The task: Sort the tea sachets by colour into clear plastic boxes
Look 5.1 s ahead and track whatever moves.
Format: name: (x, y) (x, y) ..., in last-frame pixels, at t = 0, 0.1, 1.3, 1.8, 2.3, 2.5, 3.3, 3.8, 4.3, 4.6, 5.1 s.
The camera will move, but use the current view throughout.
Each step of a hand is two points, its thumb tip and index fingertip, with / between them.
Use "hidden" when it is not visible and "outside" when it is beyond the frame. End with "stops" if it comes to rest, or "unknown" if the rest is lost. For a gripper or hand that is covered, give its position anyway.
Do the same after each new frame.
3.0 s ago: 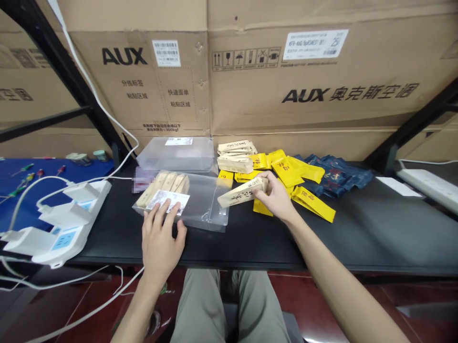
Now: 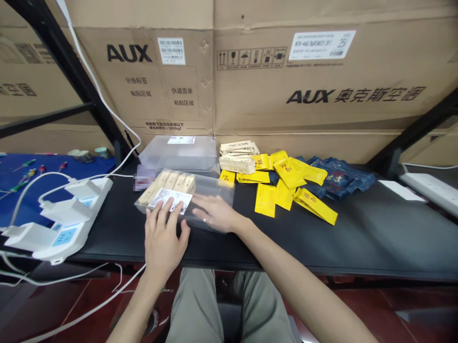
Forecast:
beige tea sachet: hidden hidden (240, 164) (239, 165) (237, 171) (238, 171) (263, 204) (255, 212) (245, 207) (217, 205) (206, 198)
right hand: (194, 211)/(185, 199) (194, 212)/(187, 198) (249, 174)/(255, 166) (247, 175)/(249, 168) (245, 182)/(246, 176) (246, 181)/(247, 177) (276, 202)/(277, 199) (266, 212)/(266, 206) (252, 218)/(254, 208) (229, 214)/(228, 205) (209, 216)/(212, 212)

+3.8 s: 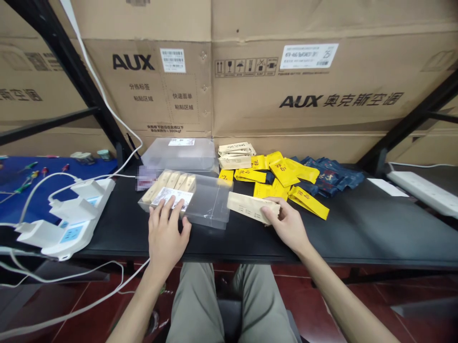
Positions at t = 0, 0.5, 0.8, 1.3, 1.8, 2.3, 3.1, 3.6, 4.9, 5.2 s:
beige tea sachet: (252, 208) (242, 204) (217, 202) (206, 196) (192, 194) (192, 190) stops
beige tea sachet: hidden hidden hidden hidden hidden hidden hidden hidden (234, 159) (259, 185)
right hand: (262, 207)/(262, 203) (249, 213)/(251, 205) (227, 210)/(227, 202) (209, 213)/(212, 209) (201, 214)/(196, 199) (197, 216)/(192, 198) (207, 206)/(205, 207) (208, 206)/(206, 208) (243, 165)/(243, 163) (263, 189)/(269, 190)

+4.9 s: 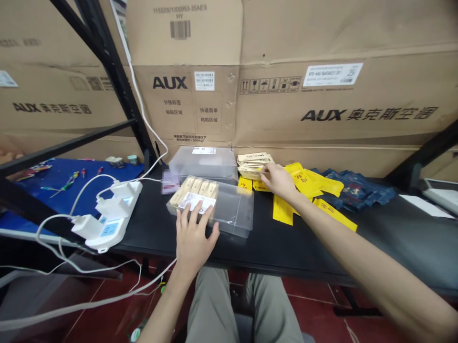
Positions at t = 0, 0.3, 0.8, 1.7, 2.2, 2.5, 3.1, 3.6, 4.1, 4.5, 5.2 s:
beige tea sachet: (254, 169) (282, 196) (260, 226) (279, 219) (285, 215) (273, 220) (232, 214) (224, 205) (221, 201) (218, 198) (217, 197)
right hand: (263, 175)/(263, 173) (287, 199)/(293, 201) (278, 216)/(272, 208) (291, 212)/(299, 207) (293, 212)/(300, 208) (284, 216)/(284, 212) (244, 216)/(244, 206) (233, 204)/(236, 193) (225, 209)/(228, 206) (222, 220)/(218, 206) (222, 221)/(218, 204)

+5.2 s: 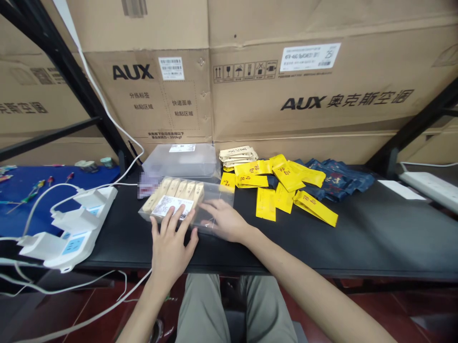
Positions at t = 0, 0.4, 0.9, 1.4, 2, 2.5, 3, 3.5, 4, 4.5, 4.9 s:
beige tea sachet: hidden hidden hidden hidden hidden hidden hidden (237, 153) (234, 153) (261, 186) (257, 222)
right hand: (202, 223)/(198, 205) (204, 221)/(200, 206) (205, 221)/(200, 208) (205, 221)/(201, 210) (205, 221)/(200, 211) (205, 221)/(201, 212) (208, 217)/(205, 210) (247, 169)/(246, 165) (247, 157)/(245, 154) (275, 182)/(272, 181) (272, 215)/(267, 215)

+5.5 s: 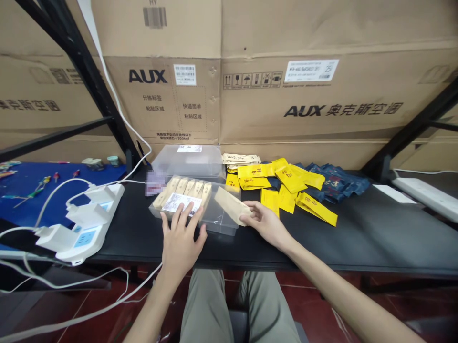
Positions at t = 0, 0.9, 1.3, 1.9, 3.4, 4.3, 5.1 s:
beige tea sachet: (233, 206) (222, 204) (220, 205) (218, 207) (206, 200) stops
right hand: (241, 217)/(241, 206) (226, 220)/(225, 210) (224, 223)/(222, 211) (225, 226)/(222, 213) (206, 221)/(209, 196) (219, 213)/(219, 209) (242, 193)/(239, 193)

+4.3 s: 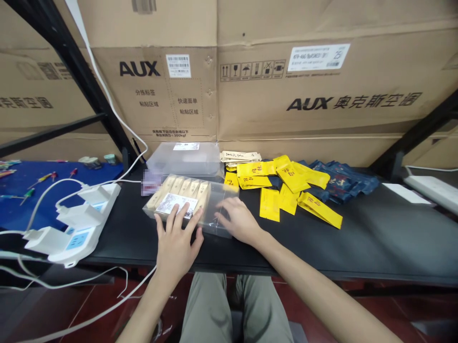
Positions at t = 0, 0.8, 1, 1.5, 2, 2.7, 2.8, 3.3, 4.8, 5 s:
beige tea sachet: (240, 156) (240, 156) (240, 156) (231, 158) (264, 190) (237, 213) (229, 210) (218, 207) (206, 200) (207, 201)
right hand: (216, 214)/(215, 209) (240, 193)/(237, 193) (244, 171)/(242, 165) (239, 161)/(238, 159) (268, 187)/(267, 186) (240, 218)/(236, 206) (233, 218)/(230, 203) (218, 227)/(217, 198) (215, 214)/(206, 201) (216, 215)/(206, 210)

